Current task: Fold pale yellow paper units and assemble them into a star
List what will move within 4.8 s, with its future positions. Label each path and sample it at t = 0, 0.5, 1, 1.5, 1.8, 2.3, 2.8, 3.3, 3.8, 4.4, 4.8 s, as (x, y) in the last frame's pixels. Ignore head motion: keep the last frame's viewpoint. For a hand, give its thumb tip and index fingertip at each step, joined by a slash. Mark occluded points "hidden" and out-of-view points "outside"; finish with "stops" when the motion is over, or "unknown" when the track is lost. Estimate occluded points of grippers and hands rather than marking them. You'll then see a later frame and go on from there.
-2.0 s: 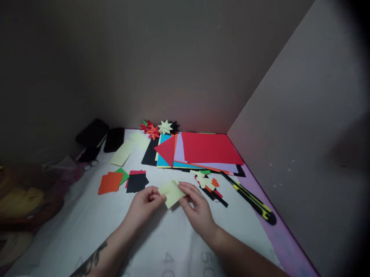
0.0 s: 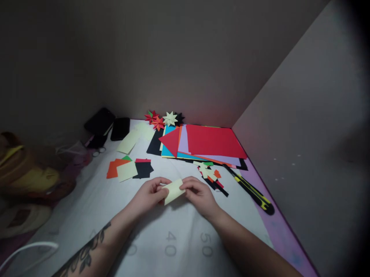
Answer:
left hand: (172, 191)/(173, 188) (174, 192)/(174, 195) (173, 190)/(174, 195) (174, 193)/(171, 199) (174, 194)/(172, 199) (174, 194)/(172, 199) (174, 191)/(173, 188) (172, 187)/(170, 191) (171, 189)/(166, 197) (171, 189)/(164, 197) (171, 187)/(162, 191)
right hand: (183, 190)/(180, 191) (182, 189)/(181, 191) (184, 186)/(185, 190) (185, 188)/(187, 192) (185, 188)/(187, 192) (184, 186)/(188, 189) (190, 183)/(192, 183) (190, 184)/(195, 184) (190, 187)/(195, 188) stops

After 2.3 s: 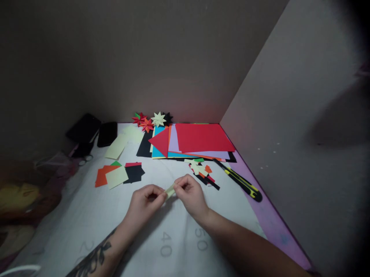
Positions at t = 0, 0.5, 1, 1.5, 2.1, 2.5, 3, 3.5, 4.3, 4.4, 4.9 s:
pale yellow paper square: (170, 192) (170, 186) (170, 187) (171, 189) (171, 189) (171, 190) (173, 188) (173, 187) (171, 187) (172, 188) (166, 211)
left hand: (166, 195)/(164, 200) (164, 192)/(164, 189) (162, 188)/(161, 193) (161, 190)/(157, 199) (162, 190)/(155, 199) (161, 189)/(152, 193) (168, 195)/(163, 186) (168, 195)/(161, 188) (169, 195)/(162, 186) (173, 201)/(168, 190) (169, 195)/(167, 201)
right hand: (175, 186)/(179, 188) (180, 182)/(183, 182) (180, 183)/(185, 182) (180, 186)/(185, 186) (180, 186)/(185, 186) (180, 186)/(185, 186) (175, 193)/(181, 174) (170, 194)/(171, 195) (175, 186)/(180, 190) (176, 187)/(180, 190) (168, 201)/(171, 205)

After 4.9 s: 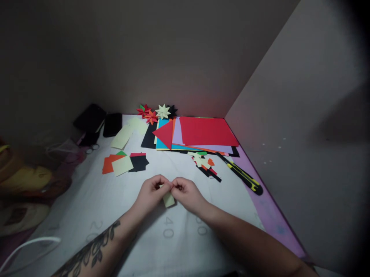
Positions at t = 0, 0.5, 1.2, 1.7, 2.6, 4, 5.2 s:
pale yellow paper square: (169, 198) (162, 183) (165, 184) (167, 188) (164, 171) stops
left hand: (172, 184)/(170, 189) (159, 169)/(155, 178) (161, 170)/(158, 180) (164, 173)/(165, 178) (158, 175)/(156, 166) (155, 192)/(166, 185) (157, 191)/(168, 181)
right hand: (171, 189)/(174, 193) (174, 186)/(176, 190) (174, 190)/(169, 183) (176, 186)/(171, 184) (171, 179)/(166, 180) (173, 173)/(171, 175) (172, 172)/(171, 175)

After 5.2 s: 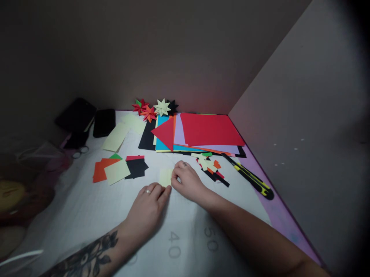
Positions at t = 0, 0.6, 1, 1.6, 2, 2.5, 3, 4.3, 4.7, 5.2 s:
left hand: (159, 201)/(170, 188) (158, 201)/(170, 188) (158, 201)/(169, 188) (158, 201)/(169, 189) (151, 191)/(160, 188) (158, 201)/(167, 197) (162, 187)/(165, 187) (163, 181)/(161, 186) (162, 181)/(161, 186) (162, 183)/(159, 178)
right hand: (175, 177)/(173, 181) (175, 177)/(174, 181) (176, 177)/(176, 175) (178, 183)/(169, 185) (178, 184)/(170, 184) (178, 189)/(167, 189) (181, 194)/(167, 193) (180, 198)/(166, 194) stops

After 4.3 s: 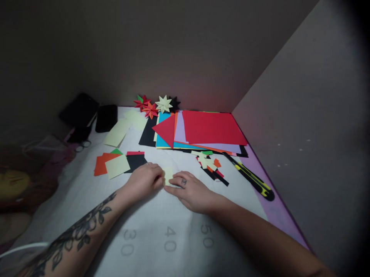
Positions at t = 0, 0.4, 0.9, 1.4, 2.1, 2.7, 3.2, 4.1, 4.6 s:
left hand: (162, 177)/(160, 182) (161, 177)/(159, 182) (160, 179)/(158, 174) (155, 175)/(157, 174) (159, 176)/(158, 180) stops

